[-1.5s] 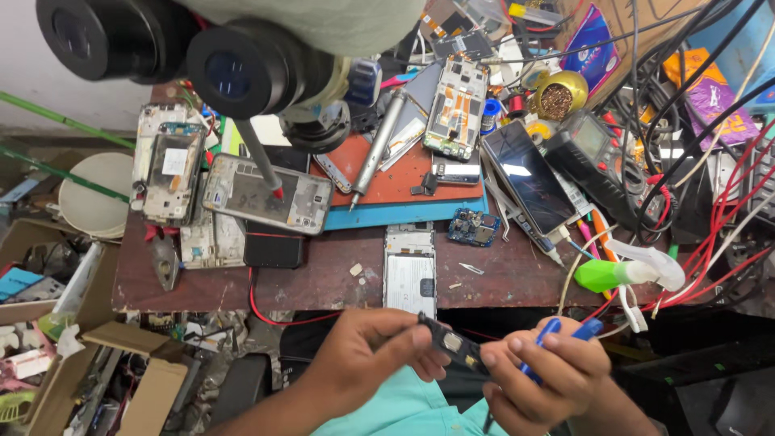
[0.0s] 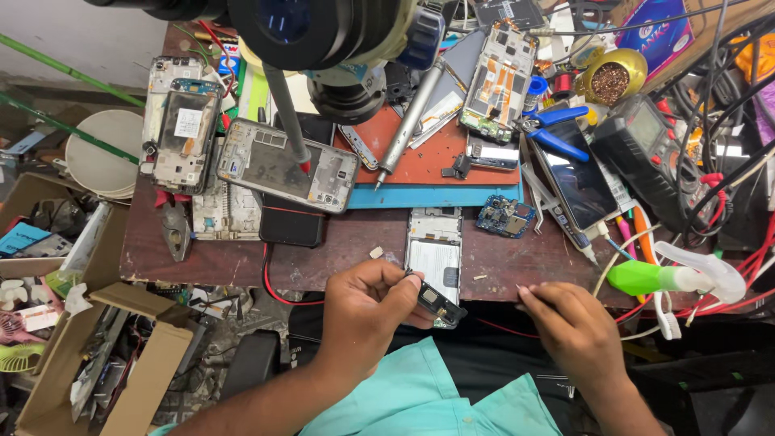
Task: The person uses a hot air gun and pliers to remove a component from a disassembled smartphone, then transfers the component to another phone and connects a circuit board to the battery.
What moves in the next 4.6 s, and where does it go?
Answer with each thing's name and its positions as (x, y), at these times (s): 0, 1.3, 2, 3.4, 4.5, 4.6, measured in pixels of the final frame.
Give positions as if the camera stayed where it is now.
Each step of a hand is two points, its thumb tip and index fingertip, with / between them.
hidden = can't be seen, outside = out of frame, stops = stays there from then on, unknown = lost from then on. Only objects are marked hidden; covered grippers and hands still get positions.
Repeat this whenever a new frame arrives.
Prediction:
black plastic phone module: (436, 300) (485, 167) (480, 177) (485, 161) stops
tiny metal speaker component: (429, 296) hidden (480, 176) (485, 161) stops
left hand: (417, 280)/(417, 295) (473, 154)/(472, 154) (473, 162)/(475, 149) (470, 149)/(476, 143) (478, 160)/(480, 149) (483, 165)/(483, 149)
right hand: (527, 307)/(523, 288) (502, 158)/(514, 146) (493, 185)/(500, 169) (498, 181)/(505, 171) stops

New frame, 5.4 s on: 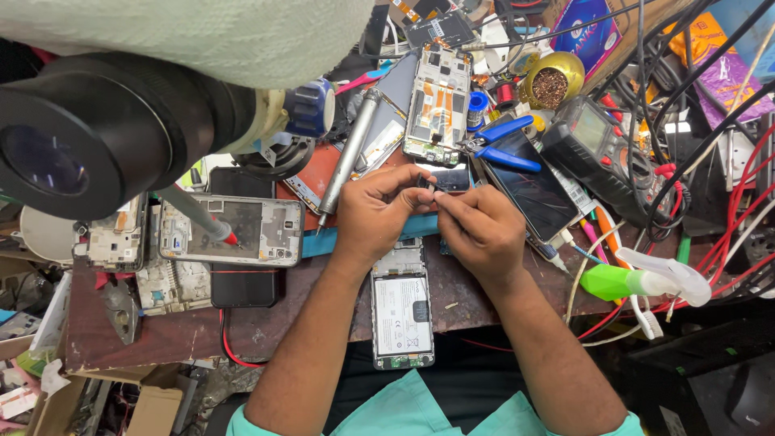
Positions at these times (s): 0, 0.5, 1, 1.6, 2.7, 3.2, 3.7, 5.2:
black plastic phone module: (430, 188) (428, 187) (433, 188) (436, 192) (448, 177) (436, 182) stops
left hand: (428, 189)/(430, 177) (425, 188)/(425, 174) (427, 190)/(426, 175) (428, 190)/(427, 182) (449, 205)/(440, 182) (439, 196)/(437, 177) (435, 195)/(434, 183) (429, 198)/(424, 188)
right hand: (441, 206)/(439, 192) (446, 209)/(434, 194) (447, 206)/(440, 197) (448, 204)/(446, 195) (459, 194)/(465, 186) (461, 189)/(467, 174) (447, 197)/(454, 183) (443, 201)/(448, 189)

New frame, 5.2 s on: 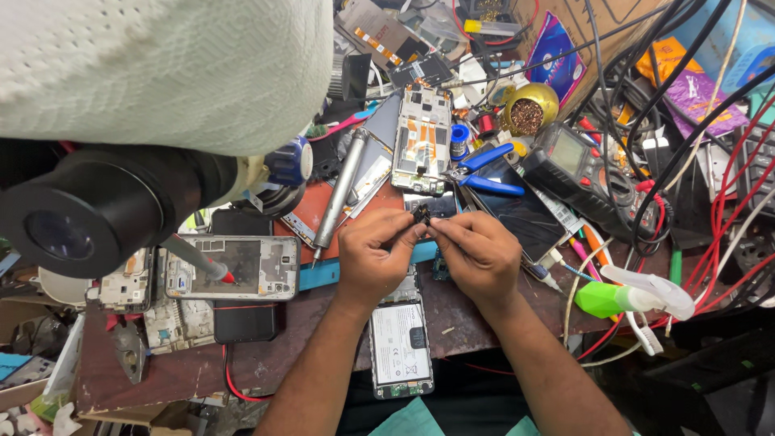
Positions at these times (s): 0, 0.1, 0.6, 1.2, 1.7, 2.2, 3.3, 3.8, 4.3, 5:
black plastic phone module: (421, 214) (421, 215) (423, 220) (428, 212) (421, 218) (410, 218) (422, 204) (411, 206) (379, 174) (378, 174)
tiny metal speaker component: hidden hidden hidden hidden (426, 227) (423, 234) (430, 221) (444, 233) hidden hidden
left hand: (420, 227)/(414, 218) (419, 226)/(413, 216) (419, 230)/(417, 218) (419, 222)/(427, 205) (413, 223)/(431, 224) (403, 231)/(428, 209) (416, 227)/(428, 183) (405, 221)/(412, 172) (372, 194)/(371, 169) (384, 285)/(370, 295)
right hand: (433, 229)/(436, 218) (432, 231)/(435, 219) (436, 238)/(438, 226) (435, 232)/(437, 220) (426, 241)/(430, 230) (431, 239)/(433, 231) (437, 240)/(434, 222) (451, 239)/(457, 232) (477, 216)/(481, 207) (476, 210)/(485, 195)

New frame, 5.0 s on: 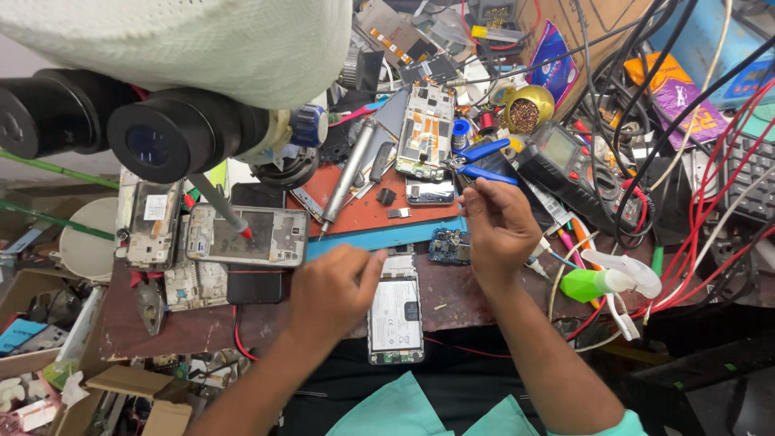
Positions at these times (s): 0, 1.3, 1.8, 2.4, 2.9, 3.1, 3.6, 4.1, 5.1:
tiny metal speaker component: hidden (434, 261) (417, 270) (415, 269) (420, 271) (419, 271) (415, 269) stops
left hand: (382, 257)/(369, 266) (430, 346)/(397, 284) (437, 363)/(406, 295) (440, 360)/(404, 295) (407, 278)/(402, 262) (409, 277)/(405, 267) (408, 274)/(405, 264) (394, 273)/(397, 257) (394, 278)/(397, 262)
right hand: (470, 193)/(478, 180) (439, 270)/(437, 254) (420, 279)/(418, 261) (419, 282)/(417, 255) (433, 278)/(429, 266) (431, 279)/(428, 266) (425, 283)/(420, 270) (428, 278)/(423, 265) (417, 378)/(440, 384)

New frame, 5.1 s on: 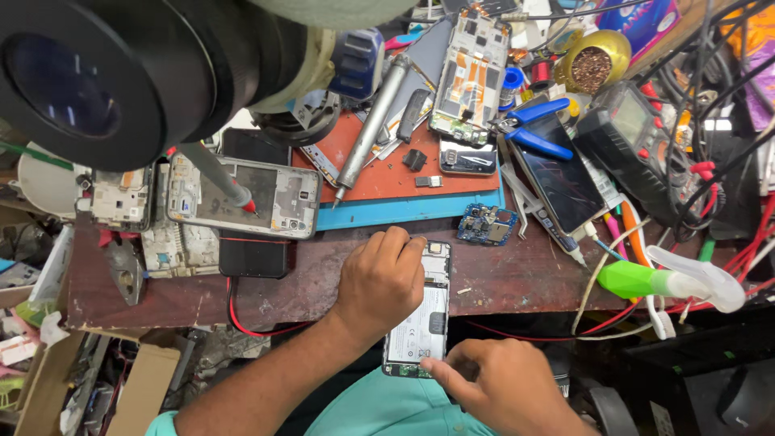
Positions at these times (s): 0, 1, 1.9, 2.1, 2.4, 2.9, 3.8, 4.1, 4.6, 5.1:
tiny metal speaker component: (435, 248) hidden hidden hidden hidden hidden (430, 301) (373, 265) (361, 257) (386, 272)
opened smartphone with white battery: (419, 309) (504, 295) (437, 340) (423, 313) (472, 378) (388, 318) (363, 310) (299, 292) (294, 281) (322, 289)
left hand: (415, 258)/(420, 241) (431, 302)/(469, 294) (356, 307)/(496, 321) (345, 291)/(474, 293) (441, 336)/(494, 335) (322, 328)/(432, 277) (403, 340)/(357, 258) (364, 304)/(275, 234) (356, 298)/(267, 225) (370, 309)/(310, 236)
right hand: (432, 365)/(453, 370) (494, 330)/(484, 323) outside/(419, 419) outside/(393, 390) (457, 433)/(489, 307) (452, 416)/(437, 373) (327, 342)/(324, 291) (361, 339)/(411, 259) (337, 327)/(379, 255) outside/(339, 384)

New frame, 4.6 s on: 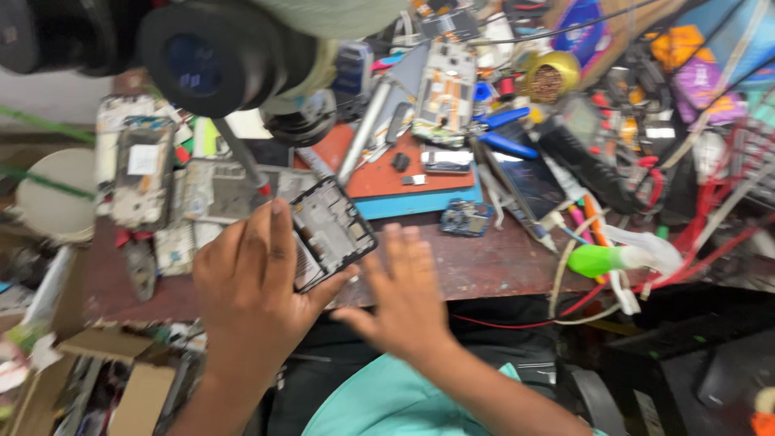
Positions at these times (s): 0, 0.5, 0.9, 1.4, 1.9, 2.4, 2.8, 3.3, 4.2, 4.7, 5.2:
tiny metal speaker component: (356, 230) (378, 245) (390, 251) (417, 272) (438, 273) hidden hidden hidden hidden hidden hidden
opened smartphone with white battery: (300, 247) (324, 258) (334, 260) (359, 271) (398, 259) stops
blue circuit board: (466, 218) (466, 218) (466, 218) (464, 219) (483, 230) (462, 246) (445, 254) (442, 256) stops
left hand: (352, 271)/(278, 201) (365, 282)/(312, 214) (374, 290)/(334, 218) (395, 305)/(382, 237) (411, 302)/(417, 240) (428, 298)/(424, 235) stops
right hand: (335, 310)/(371, 242) (387, 407)/(339, 353) outside (473, 215)/(483, 173) (500, 239)/(501, 220) (476, 265)/(478, 227) (462, 276)/(462, 233) (457, 285)/(456, 233) (453, 292)/(449, 229) (452, 292)/(449, 228) (457, 295)/(455, 221)

